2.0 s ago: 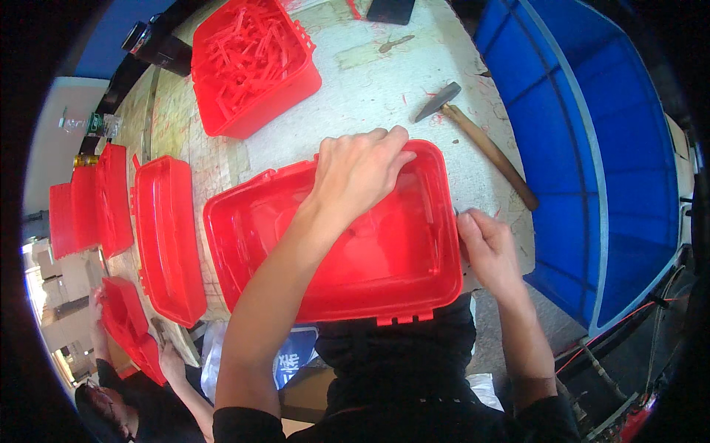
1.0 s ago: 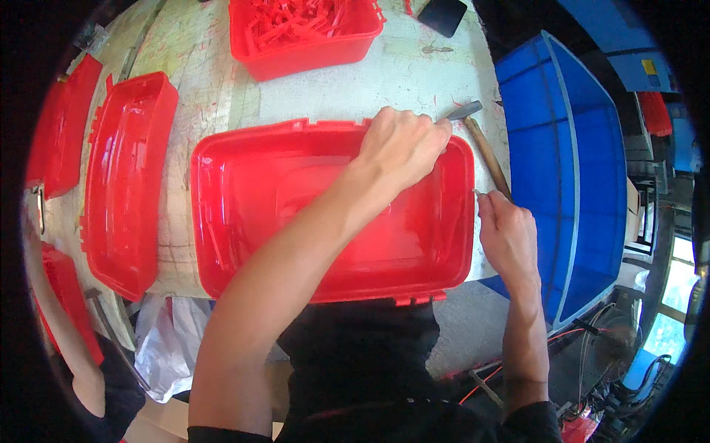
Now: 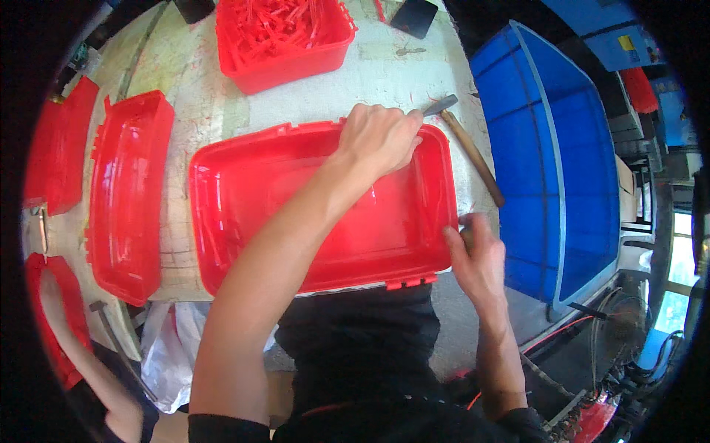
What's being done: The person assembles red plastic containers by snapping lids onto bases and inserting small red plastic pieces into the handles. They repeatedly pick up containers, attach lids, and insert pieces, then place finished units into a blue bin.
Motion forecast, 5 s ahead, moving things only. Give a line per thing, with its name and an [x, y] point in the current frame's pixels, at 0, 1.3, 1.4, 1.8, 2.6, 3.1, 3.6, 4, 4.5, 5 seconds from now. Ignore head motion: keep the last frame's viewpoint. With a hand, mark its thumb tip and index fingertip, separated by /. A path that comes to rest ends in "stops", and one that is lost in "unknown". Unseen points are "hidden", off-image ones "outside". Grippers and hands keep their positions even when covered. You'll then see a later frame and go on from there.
red plastic toolbox lid: [324, 210] [294, 232] [296, 236] [296, 240] [303, 234] [309, 229] [311, 223] [311, 219] [313, 224] [312, 226]
yellow-handled trimming knife: [463, 225] [426, 238] [423, 225] [425, 222] [440, 263] [450, 229] [430, 288] [446, 240] [446, 265] [460, 255]
left hand: [415, 137]/[405, 126] [383, 173]/[354, 156] [383, 175]/[352, 158] [383, 175]/[352, 157] [380, 175]/[356, 155] [383, 171]/[369, 150] [386, 165]/[370, 143] [375, 163]/[369, 143] stops
right hand: [460, 230]/[470, 227] [431, 239]/[422, 257] [429, 227]/[419, 246] [429, 223]/[420, 242] [443, 273]/[443, 277] [452, 236]/[456, 248] [436, 292]/[442, 302] [445, 247]/[453, 259] [445, 273]/[452, 284] [442, 268]/[453, 269]

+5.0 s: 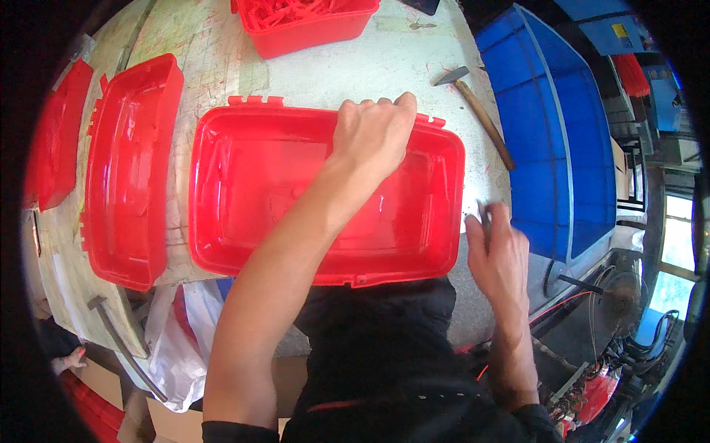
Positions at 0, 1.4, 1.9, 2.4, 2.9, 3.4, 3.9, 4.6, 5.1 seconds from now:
red plastic toolbox lid: [327, 195] [336, 179] [352, 181] [352, 181] [352, 181] [352, 181] [361, 252] [401, 263] [414, 259]
yellow-handled trimming knife: [484, 213] [501, 246] hidden hidden hidden [474, 159] stops
red plastic carry handle: hidden hidden hidden hidden [169, 357] [479, 256] [493, 176] [474, 272] [482, 280]
left hand: [398, 130]/[395, 110] [403, 257]/[430, 223] [206, 283]/[210, 281] [205, 286]/[194, 280] [177, 351]/[176, 352] [341, 93]/[347, 98] [277, 232]/[298, 222] [369, 287]/[382, 264] [382, 298]/[392, 274]
right hand: [470, 224]/[479, 225] [481, 245]/[475, 239] [473, 159]/[474, 137] [535, 203]/[537, 194] [455, 277]/[449, 265] [459, 265]/[451, 268] [481, 190]/[468, 191] [473, 283]/[459, 284] [479, 289]/[466, 287]

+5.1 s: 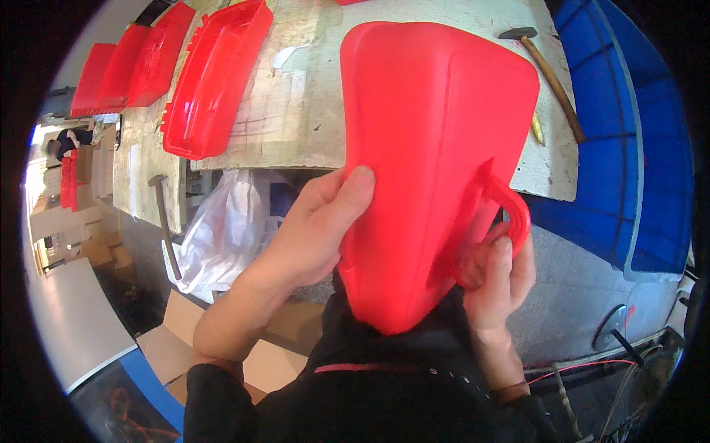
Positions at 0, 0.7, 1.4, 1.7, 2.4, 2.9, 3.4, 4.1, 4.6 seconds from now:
red plastic toolbox lid: [430, 166] [383, 171] [373, 193] [383, 194] [413, 209] [417, 231] [426, 223] [402, 167] [402, 146]
yellow-handled trimming knife: [538, 127] [538, 127] [538, 127] [538, 127] [538, 127] [538, 127] [538, 127] [538, 127] [479, 179]
red plastic carry handle: [510, 227] [476, 216] [470, 224] [468, 240] [452, 225] [442, 228] [440, 247] [409, 180] [438, 184]
left hand: [364, 167]/[400, 171] [292, 7]/[345, 12] [416, 97]/[419, 140] [452, 86]/[446, 142] [440, 55]/[443, 143] [427, 95]/[422, 181] [409, 84]/[407, 183] [318, 111]/[332, 94] [329, 125]/[334, 97]
right hand: [504, 235]/[490, 232] [517, 232]/[457, 231] [482, 227]/[456, 246] [468, 264]/[459, 268] [458, 238]/[451, 247] [450, 241]/[445, 251] [441, 259]/[445, 261] [488, 132]/[501, 130] [487, 190]/[482, 184]

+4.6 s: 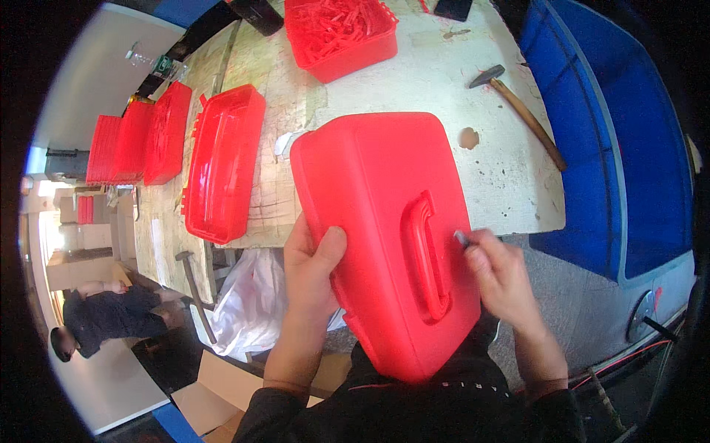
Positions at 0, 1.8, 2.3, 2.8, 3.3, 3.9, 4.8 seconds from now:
red plastic toolbox lid: [388, 238] [392, 235] [380, 240] [270, 156] [217, 165] [205, 165] [205, 165]
red plastic toolbox lid: [613, 136] [613, 136] [613, 136] [613, 136] [613, 136] [579, 138] outside
yellow-handled trimming knife: [464, 240] [448, 297] [430, 266] [383, 244] [453, 176] stops
red plastic carry handle: [425, 258] [428, 267] [404, 265] hidden hidden hidden hidden
left hand: [329, 228]/[330, 195] [336, 245]/[326, 201] [331, 285]/[349, 254] [292, 277]/[279, 240] [231, 159]/[219, 160] [324, 233]/[319, 216] [464, 227]/[435, 137]
right hand: [472, 249]/[468, 243] [453, 299]/[464, 304] [423, 288]/[440, 268] [365, 258]/[356, 237] [618, 122]/[614, 110] [567, 155]/[565, 137] [593, 146]/[610, 99]

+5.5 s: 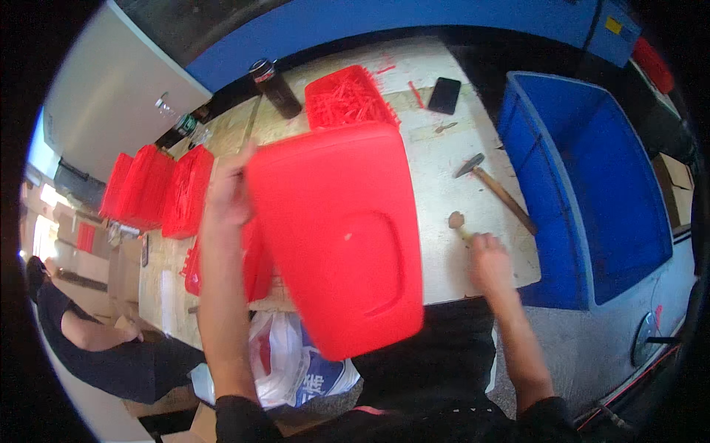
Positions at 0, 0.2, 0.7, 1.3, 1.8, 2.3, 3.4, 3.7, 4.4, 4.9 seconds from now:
red plastic toolbox lid: [342, 235] [384, 261] [413, 231] [347, 237] [410, 250] [391, 250] [373, 262] [373, 262] [390, 255] [395, 297]
yellow-handled trimming knife: [465, 234] [495, 227] [493, 219] [497, 225] [500, 230] stops
thin red plastic strip: hidden hidden hidden hidden hidden hidden [400, 156] [425, 248] [512, 282] [475, 261]
left hand: [244, 148]/[260, 148] [301, 203]/[311, 204] [339, 182]/[330, 174] [303, 323]/[226, 264] [489, 327]/[504, 293] [334, 250]/[312, 229] [344, 205]/[353, 187] [413, 228]/[432, 219] [431, 206]/[428, 186] [359, 233]/[343, 214]
right hand: [479, 253]/[477, 241] [505, 253]/[511, 232] [501, 237]/[504, 217] [483, 197]/[473, 188] [507, 187]/[491, 193] [488, 234]/[478, 224] [432, 123]/[425, 121] [424, 260]/[421, 246] [515, 292]/[498, 281] [473, 267]/[460, 271]

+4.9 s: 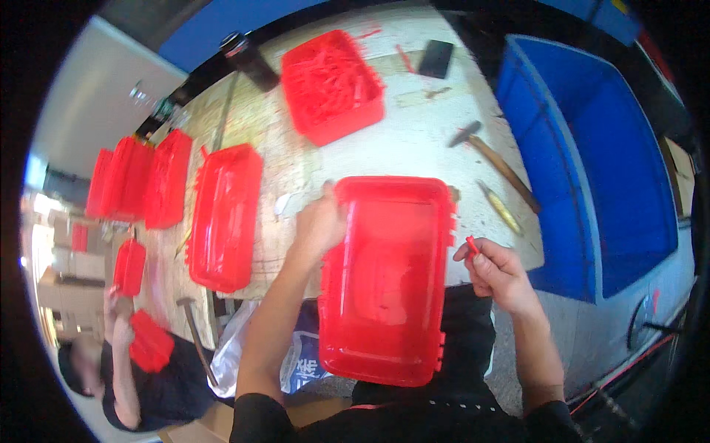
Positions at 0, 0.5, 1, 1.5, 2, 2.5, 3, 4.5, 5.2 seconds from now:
red plastic toolbox lid: [386, 279] [395, 289] [392, 285] [414, 289] [412, 288] [412, 289] [418, 291] [385, 263] [421, 237]
thin red plastic strip: [473, 247] [392, 203] [391, 199] [395, 206] [396, 206] [399, 203] [400, 203] [444, 146] [349, 297]
left hand: [343, 212]/[325, 191] [382, 201]/[390, 192] [380, 200]/[379, 197] [383, 208]/[381, 206] [385, 207]/[382, 204] [391, 206]/[386, 203] [387, 204]/[401, 192] [301, 246]/[297, 232] [416, 154]/[416, 154]
right hand: [471, 254]/[455, 258] [398, 202]/[403, 212] [397, 198]/[391, 208] [400, 203]/[396, 223] [399, 203]/[401, 216] [407, 199]/[397, 209] [405, 203]/[403, 209] [474, 113]/[461, 115] [364, 308]/[347, 292]

